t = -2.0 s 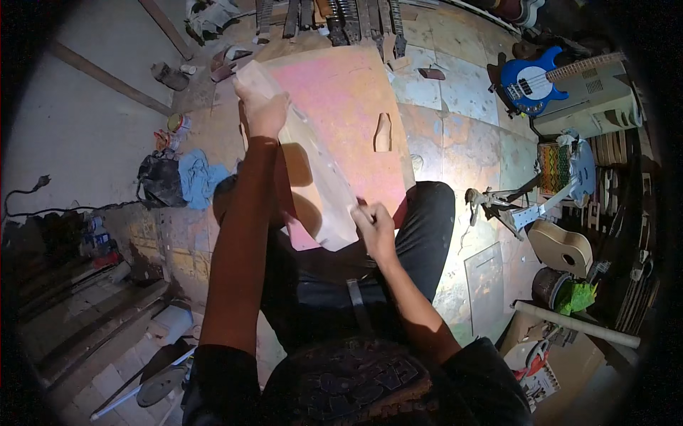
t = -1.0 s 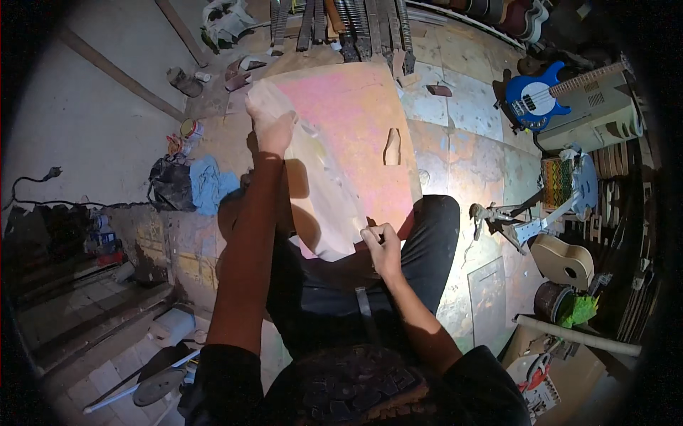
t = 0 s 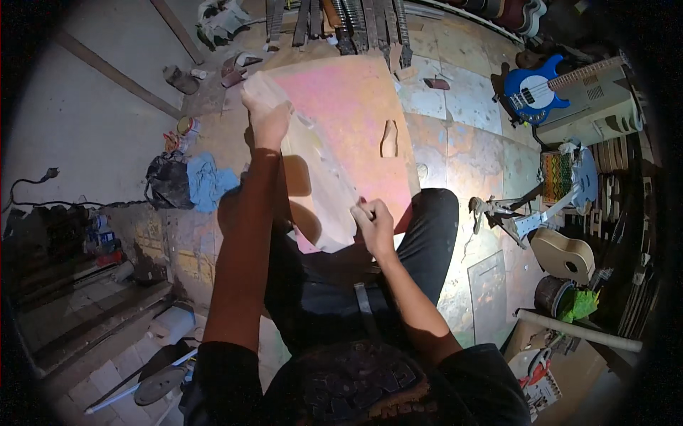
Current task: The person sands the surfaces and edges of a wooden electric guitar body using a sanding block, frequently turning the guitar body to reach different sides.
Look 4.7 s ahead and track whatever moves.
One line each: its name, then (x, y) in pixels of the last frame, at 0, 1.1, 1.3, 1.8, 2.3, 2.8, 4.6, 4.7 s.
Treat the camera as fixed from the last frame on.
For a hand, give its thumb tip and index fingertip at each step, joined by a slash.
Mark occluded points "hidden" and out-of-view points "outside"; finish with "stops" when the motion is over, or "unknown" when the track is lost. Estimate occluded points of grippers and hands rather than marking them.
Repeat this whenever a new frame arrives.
small piece of sandpaper: (359, 207) (365, 221) (361, 211) (358, 206) (368, 223) (369, 212) (372, 223) (370, 220)
left hand: (288, 106)/(250, 87) (283, 101)/(244, 79) (291, 104)/(250, 86) (288, 107)/(245, 91) (290, 96)/(246, 83) (301, 100)/(255, 86) stops
right hand: (355, 208)/(363, 215) (357, 220)/(365, 224) (356, 216)/(364, 219) (352, 210)/(363, 216) (360, 223)/(368, 228) (365, 220)/(372, 224) stops

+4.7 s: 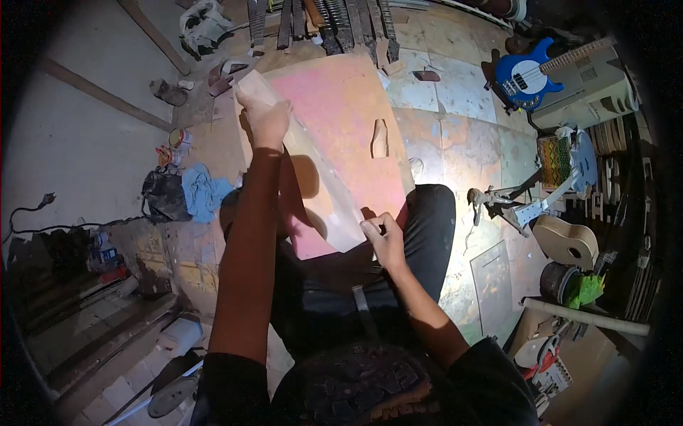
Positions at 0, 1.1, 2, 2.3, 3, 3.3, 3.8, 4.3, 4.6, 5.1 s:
small piece of sandpaper: (367, 222) (355, 214) (367, 218) (358, 209) (363, 223) (396, 212) (371, 209) (379, 215) (381, 222) (365, 209)
left hand: (285, 103)/(238, 89) (280, 109)/(234, 93) (289, 105)/(245, 90) (283, 106)/(236, 92) (274, 112)/(231, 96) (277, 110)/(232, 95) (275, 110)/(233, 95) (280, 110)/(234, 95) (274, 111)/(229, 97) (273, 112)/(228, 96)
right hand: (361, 220)/(370, 224) (353, 220)/(362, 224) (360, 219)/(369, 225) (357, 217)/(363, 221) (353, 223)/(362, 227) (381, 206)/(386, 211) (349, 214)/(367, 201) (363, 217)/(375, 207) (367, 221)/(376, 211) (344, 214)/(361, 198)

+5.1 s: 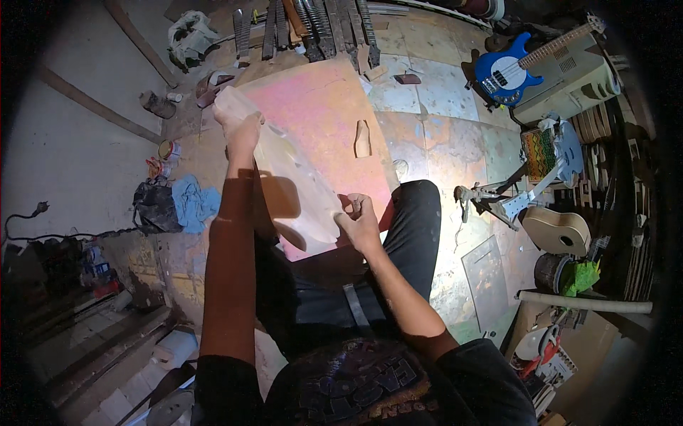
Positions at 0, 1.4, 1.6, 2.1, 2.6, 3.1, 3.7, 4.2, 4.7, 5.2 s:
unfinished wooden guitar body: (289, 180) (291, 178) (287, 180) (284, 182) (266, 188) (273, 185) (280, 183) (288, 181) (291, 178) (299, 174)
small piece of sandpaper: (353, 208) (352, 201) (357, 198) (349, 201) (350, 203) (357, 215) (338, 210) (342, 215) (349, 218) (352, 215)
left hand: (261, 117)/(218, 103) (263, 113)/(224, 101) (262, 115)/(227, 104) (245, 117)/(249, 122) (236, 123)/(234, 126) (240, 124)/(239, 127) (252, 118)/(247, 113) (260, 117)/(218, 105) (268, 113)/(224, 100) (273, 109)/(227, 98)
right hand: (332, 213)/(349, 198) (336, 207)/(346, 190) (338, 203)/(350, 190) (332, 210)/(338, 194) (354, 200)/(354, 192) (352, 215)/(350, 210) (335, 215)/(341, 211) (338, 218)/(346, 220) (343, 217)/(349, 220) (345, 215)/(352, 219)

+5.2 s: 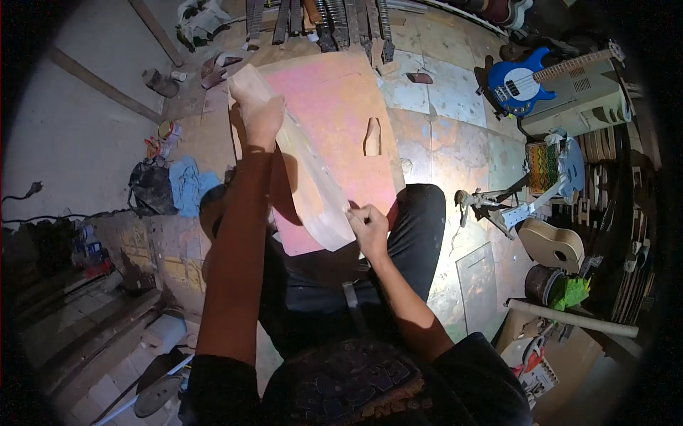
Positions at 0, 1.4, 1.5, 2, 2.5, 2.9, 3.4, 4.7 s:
unfinished wooden guitar body: (301, 168) (268, 185) (260, 189) (269, 180) (285, 162) (286, 159) (309, 163) (302, 159)
small piece of sandpaper: (352, 214) (344, 222) (337, 223) (343, 223) (357, 218) (356, 217) (366, 221) (351, 161)
left hand: (278, 99)/(229, 84) (242, 156)/(242, 155) (242, 169)/(237, 161) (245, 168)/(232, 143) (299, 181)/(263, 144) (290, 197)/(264, 158) (314, 207)/(292, 159) (312, 218)/(301, 182)
right hand: (345, 214)/(352, 218) (339, 223)/(338, 225) (337, 223)/(336, 225) (338, 224)/(338, 225) (353, 214)/(351, 216) (355, 211)/(353, 214) (372, 208)/(354, 208) (348, 167)/(336, 146)

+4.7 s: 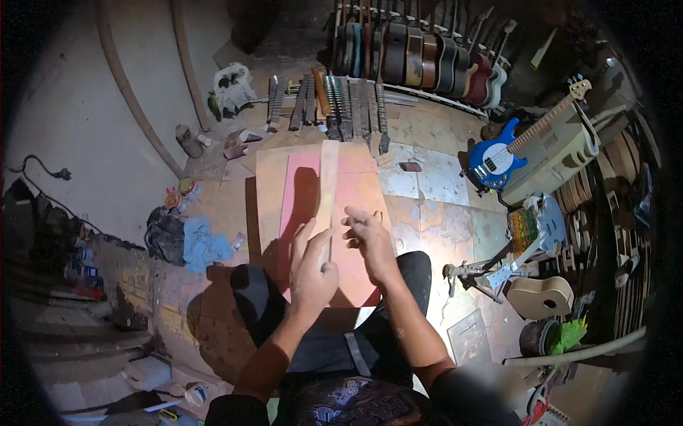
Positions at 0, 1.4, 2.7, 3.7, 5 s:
unfinished wooden guitar body: (326, 213) (320, 183) (294, 199) (323, 204) (328, 209)
rectangular wooden sanding block: (384, 160) (386, 161) (375, 220) (329, 233) (332, 255)
small piece of sandpaper: (357, 220) hidden hidden (330, 222) (332, 244)
left hand: (328, 259)/(324, 228) (282, 196)/(274, 196) (261, 221)/(257, 211) (311, 237)/(312, 214) (332, 251)/(314, 225)
right hand: (356, 223)/(347, 210) (376, 163)/(379, 163) (386, 221)/(371, 219) (321, 247)/(346, 222) (346, 258)/(330, 236)

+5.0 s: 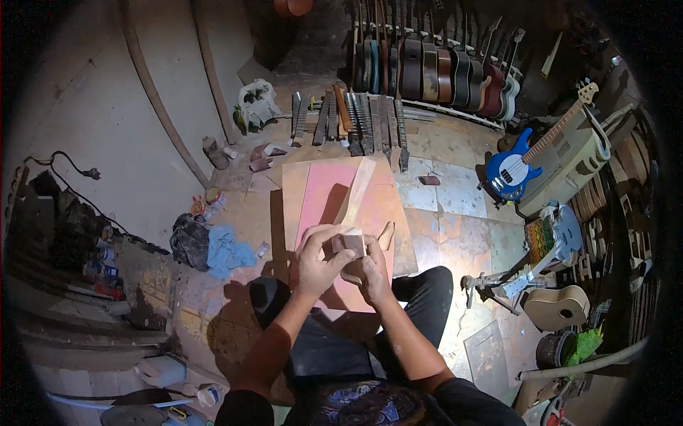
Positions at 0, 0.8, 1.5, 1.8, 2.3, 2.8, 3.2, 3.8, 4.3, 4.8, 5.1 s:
unfinished wooden guitar body: (348, 213) (336, 213) (373, 231) (373, 234) (374, 236) (368, 236) (362, 234) (375, 235) stops
rectangular wooden sanding block: (351, 256) (392, 259) (396, 229) (392, 228) (394, 229) (391, 226) (368, 240) (391, 232) (389, 237) (388, 231) (387, 231)
small piece of sandpaper: (351, 245) (395, 247) (392, 224) (388, 223) (390, 224) (387, 219) (364, 235) (388, 227) (385, 231) stops
left hand: (351, 251)/(335, 227) (330, 242)/(305, 221) (355, 257)/(345, 241) (357, 261)/(348, 243) (362, 257)/(350, 241) (357, 254)/(344, 238) (355, 251)/(341, 236) (359, 260)/(348, 242) (351, 271)/(343, 252) stops
right hand: (363, 256)/(350, 239) (394, 253)/(393, 243) (393, 233)/(400, 218) (383, 237)/(390, 222) (384, 238)/(393, 222) (380, 233)/(389, 220) (374, 237)/(383, 223) (381, 239)/(391, 226) (383, 242)/(392, 226) (380, 239)/(389, 221) (377, 243)/(386, 227)

